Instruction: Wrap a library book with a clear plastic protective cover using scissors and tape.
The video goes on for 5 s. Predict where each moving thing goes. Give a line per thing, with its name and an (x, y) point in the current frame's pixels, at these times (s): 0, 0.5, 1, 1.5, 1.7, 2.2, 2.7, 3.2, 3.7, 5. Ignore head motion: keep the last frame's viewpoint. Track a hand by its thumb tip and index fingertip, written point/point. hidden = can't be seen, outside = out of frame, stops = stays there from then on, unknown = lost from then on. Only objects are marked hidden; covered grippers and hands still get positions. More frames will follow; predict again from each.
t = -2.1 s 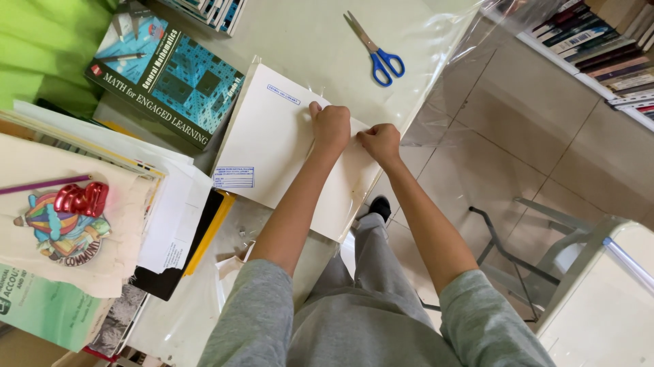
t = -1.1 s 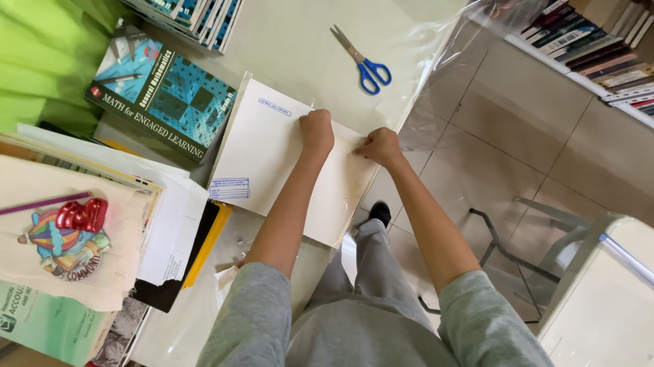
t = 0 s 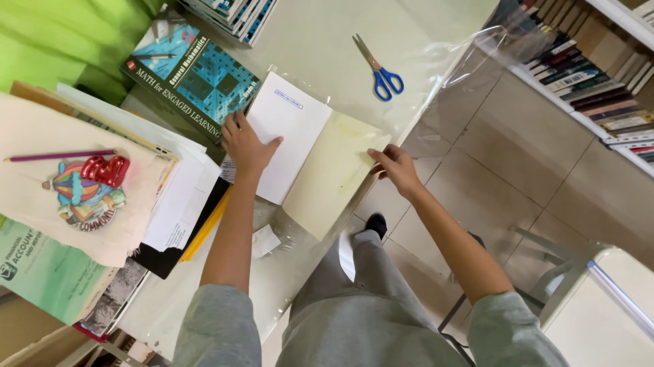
paperback book in clear plastic cover: (305, 155) (295, 144) (300, 148) (313, 130) (338, 107) (348, 110) (343, 118) (363, 128) (360, 133) (365, 139)
left hand: (279, 140)/(237, 111) (276, 135)/(253, 121) (287, 139)/(276, 120) (315, 131)/(322, 114) (312, 89)/(305, 59) (341, 113)/(338, 102) (321, 116)/(318, 111) (305, 140)/(308, 135) (305, 151)/(308, 148) (299, 151)/(287, 127)
right hand: (373, 150)/(379, 152) (307, 164)/(305, 132) (303, 153)/(311, 119) (327, 133)/(344, 121) (344, 110)/(370, 115) (344, 132)/(362, 130) (361, 132)/(374, 102) (428, 118)/(429, 106) (322, 134)/(316, 110) (289, 126)/(276, 122)

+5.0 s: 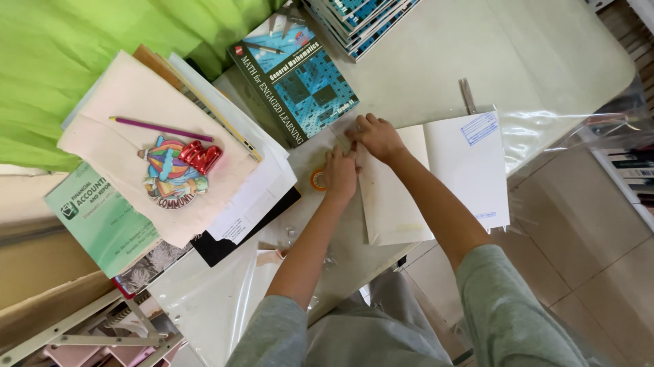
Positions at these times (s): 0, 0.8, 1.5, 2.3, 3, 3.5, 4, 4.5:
left hand: (360, 168)/(355, 141) (359, 167)/(351, 140) (359, 168)/(351, 139) (360, 167)/(352, 135) (357, 131)/(355, 130) (363, 134)/(355, 128) (356, 130)/(352, 125) (353, 143)/(354, 141)
right hand: (359, 141)/(348, 134) (361, 137)/(359, 138) (366, 138)/(359, 133) (369, 141)/(364, 136) (368, 141)/(363, 133) (373, 135)/(367, 128) (413, 127)/(410, 119) (411, 127)/(412, 127)

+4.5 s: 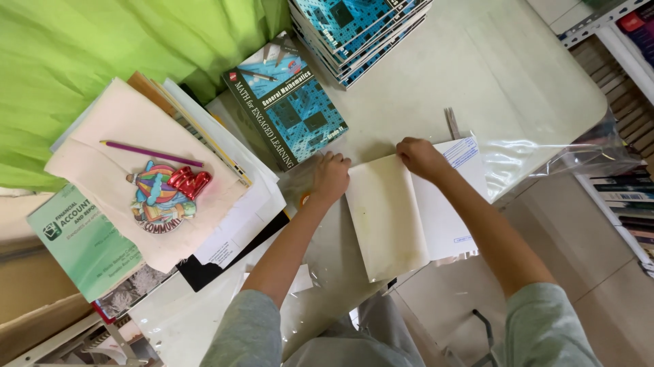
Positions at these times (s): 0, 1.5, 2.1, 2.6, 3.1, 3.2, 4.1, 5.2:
paperback book in clear plastic cover: (417, 207) (417, 212) (422, 212) (422, 214) (421, 214) (423, 215) (427, 229) (421, 225)
left hand: (344, 172)/(344, 169) (342, 182)/(346, 171) (346, 188)/(348, 180) (344, 196)/(352, 179) (346, 206)/(348, 184) (347, 213)/(348, 188) (352, 239)/(353, 211) (371, 255)/(343, 221)
right hand: (400, 157)/(401, 157) (393, 179)/(371, 163) (391, 184)/(383, 165) (391, 185)/(383, 165) (393, 188)/(393, 166) (393, 190)/(391, 169) (394, 213)/(393, 191) (388, 298)/(384, 293)

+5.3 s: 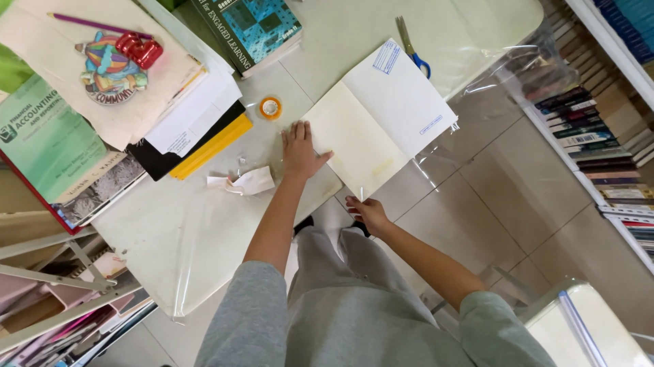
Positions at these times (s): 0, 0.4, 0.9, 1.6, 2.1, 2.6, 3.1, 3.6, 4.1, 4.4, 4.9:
paperback book in clear plastic cover: (377, 120) (380, 122) (377, 120) (375, 122) (373, 118) (382, 123) (382, 127) (383, 128) (383, 126) (384, 127) (388, 129)
small strip of clear tape: (349, 202) (351, 201) (353, 201) (359, 163) (344, 118) (324, 107) (323, 110) (326, 109) (327, 107) (327, 108) (328, 116)
left hand: (332, 155)/(305, 122) (332, 159)/(308, 123) (332, 158)/(308, 123) (332, 160)/(307, 124) (329, 158)/(309, 121) (317, 115)/(307, 113) (321, 117)/(318, 119) (315, 121)/(315, 122) (331, 111)/(321, 115) (323, 116)/(321, 119) (320, 127)/(322, 126)
right hand: (349, 199)/(349, 202) (353, 203)/(351, 205) (355, 200)/(351, 201) (360, 158)/(360, 163) (342, 114)/(347, 115) (333, 101)/(334, 99) (333, 108)/(334, 106) (337, 102)/(339, 103) (335, 104)/(338, 104) (335, 103)/(338, 104) (337, 114)/(343, 113)

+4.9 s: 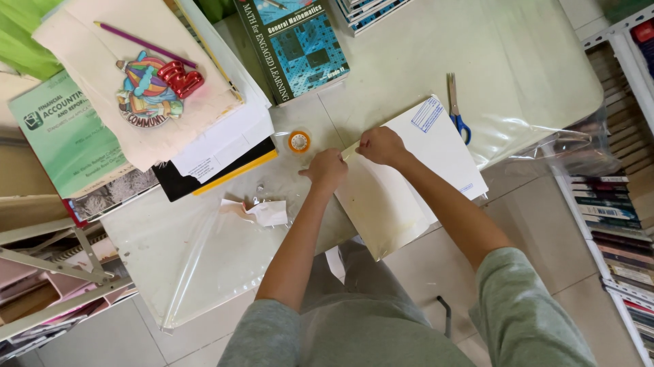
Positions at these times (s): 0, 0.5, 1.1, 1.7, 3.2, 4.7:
paperback book in clear plastic cover: (409, 177) (410, 174) (410, 171) (414, 172) (406, 167) (426, 198)
left hand: (340, 163)/(341, 162) (339, 158)/(338, 157) (351, 152)/(350, 155) (341, 154)/(342, 154) (332, 175)/(338, 166) (343, 241)/(348, 225)
right hand: (359, 152)/(365, 151) (364, 150)/(367, 150) (367, 148)/(369, 149) (364, 152)/(372, 143) (371, 141)/(381, 137) (395, 262)/(390, 259)

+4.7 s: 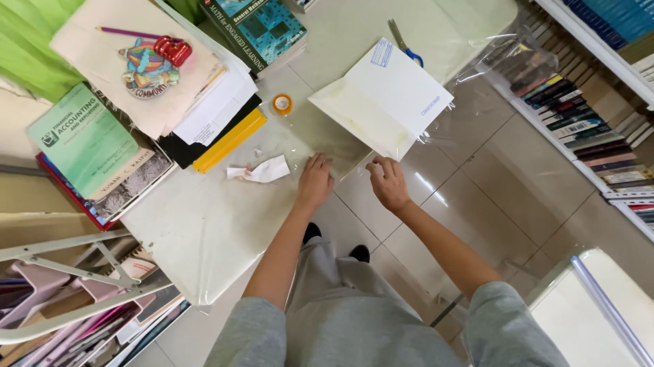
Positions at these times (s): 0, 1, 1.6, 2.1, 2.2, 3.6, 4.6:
paperback book in clear plastic cover: (383, 100) (390, 103) (387, 84) (389, 89) (388, 90) (377, 84) (353, 86)
left hand: (329, 176)/(330, 159) (355, 134)/(353, 139) (363, 103)/(361, 82) (387, 119)/(383, 79) (387, 123)/(385, 80) (389, 80)/(380, 91) (326, 64)/(325, 56)
right hand: (375, 172)/(369, 166) (377, 164)/(374, 150) (417, 119)/(424, 114) (422, 128)/(432, 126) (422, 129)/(432, 121) (403, 89)/(395, 89) (400, 109)/(399, 107)

